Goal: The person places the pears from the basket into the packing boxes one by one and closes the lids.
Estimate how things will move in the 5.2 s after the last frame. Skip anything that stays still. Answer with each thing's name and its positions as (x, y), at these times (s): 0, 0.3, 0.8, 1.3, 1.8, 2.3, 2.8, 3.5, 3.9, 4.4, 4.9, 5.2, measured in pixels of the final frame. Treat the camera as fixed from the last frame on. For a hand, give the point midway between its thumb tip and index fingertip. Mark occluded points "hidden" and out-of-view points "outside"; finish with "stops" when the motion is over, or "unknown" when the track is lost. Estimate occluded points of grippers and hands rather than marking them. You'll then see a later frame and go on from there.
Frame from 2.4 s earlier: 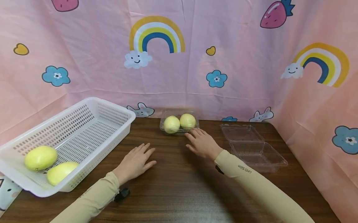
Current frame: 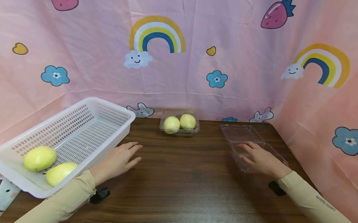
clear plastic clamshell box: (252, 147) (252, 147) (250, 146) (248, 150) (248, 152) (246, 153) (241, 156) (232, 161) (228, 165) (223, 170) (218, 172) (214, 173)
left hand: (136, 152) (134, 149) (129, 146) (126, 146) (121, 145) (112, 141) (106, 141) (94, 135) (87, 131) (81, 137) (78, 140) (77, 145)
right hand: (232, 151) (242, 148) (258, 145) (264, 150) (262, 153) (258, 155) (254, 159) (249, 163) (246, 167) (241, 171) (236, 172) (233, 173)

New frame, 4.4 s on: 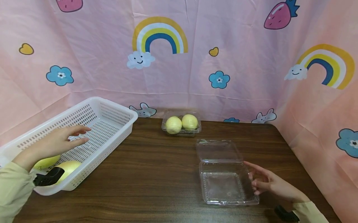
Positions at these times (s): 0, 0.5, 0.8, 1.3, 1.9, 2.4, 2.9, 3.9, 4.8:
clear plastic clamshell box: (224, 171) (220, 173) (216, 174) (211, 172) (210, 172) (210, 171) (209, 171) (209, 172) (198, 174)
yellow pear: (65, 172) (65, 172) (65, 172) (65, 172) (65, 172) (65, 172) (66, 171) (72, 165) (73, 160)
left hand: (84, 136) (82, 139) (80, 143) (77, 150) (71, 155) (71, 160) (70, 166) (76, 158) (76, 154)
right hand: (242, 172) (238, 173) (234, 174) (228, 173) (228, 172) (227, 172) (227, 172) (227, 172) (215, 173)

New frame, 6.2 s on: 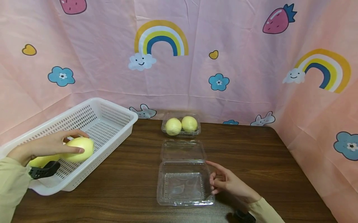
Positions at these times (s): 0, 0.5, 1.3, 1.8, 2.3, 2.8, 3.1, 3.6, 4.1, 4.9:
yellow pear: (77, 150) (80, 145) (99, 144) (112, 148) (127, 154) (141, 160) (155, 168) (170, 178) (181, 187) (188, 187)
left hand: (81, 145) (84, 141) (103, 142) (114, 146) (130, 154) (144, 160) (156, 169) (170, 179) (181, 189) (184, 185)
right hand: (202, 171) (200, 172) (197, 172) (197, 172) (197, 172) stops

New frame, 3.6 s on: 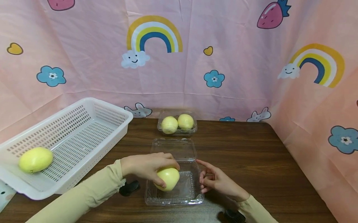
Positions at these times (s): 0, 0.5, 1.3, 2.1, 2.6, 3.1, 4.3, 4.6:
yellow pear: (166, 178) (178, 187) (184, 187) stops
left hand: (166, 179) (177, 188) (181, 184) (167, 171) (149, 166) (140, 163) (122, 145) (112, 140)

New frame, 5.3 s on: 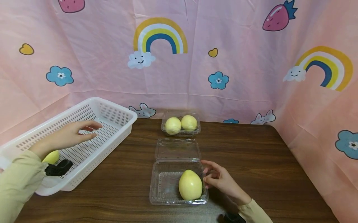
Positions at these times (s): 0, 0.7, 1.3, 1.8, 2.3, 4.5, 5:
yellow pear: (47, 157) (47, 157) (47, 157) (47, 157) (47, 157) (58, 153) (57, 149)
left hand: (94, 132) (75, 129) (65, 130) (59, 133) (52, 134) (56, 143) (56, 140)

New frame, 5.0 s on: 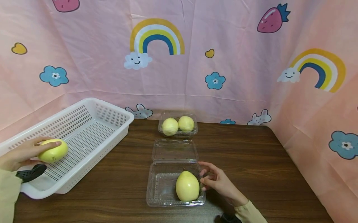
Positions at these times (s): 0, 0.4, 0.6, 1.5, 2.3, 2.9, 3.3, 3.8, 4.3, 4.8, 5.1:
yellow pear: (52, 151) (52, 148) (53, 147) (62, 140) (72, 136) (78, 135) (82, 135) (87, 134) (92, 134) (96, 134) (99, 135)
white plastic basket: (69, 144) (69, 144) (69, 144) (69, 146) (69, 150) stops
left hand: (50, 142) (50, 140) (50, 139) (61, 132) (72, 128) (78, 127) (82, 127) (88, 126) (92, 126) (97, 127) (100, 128)

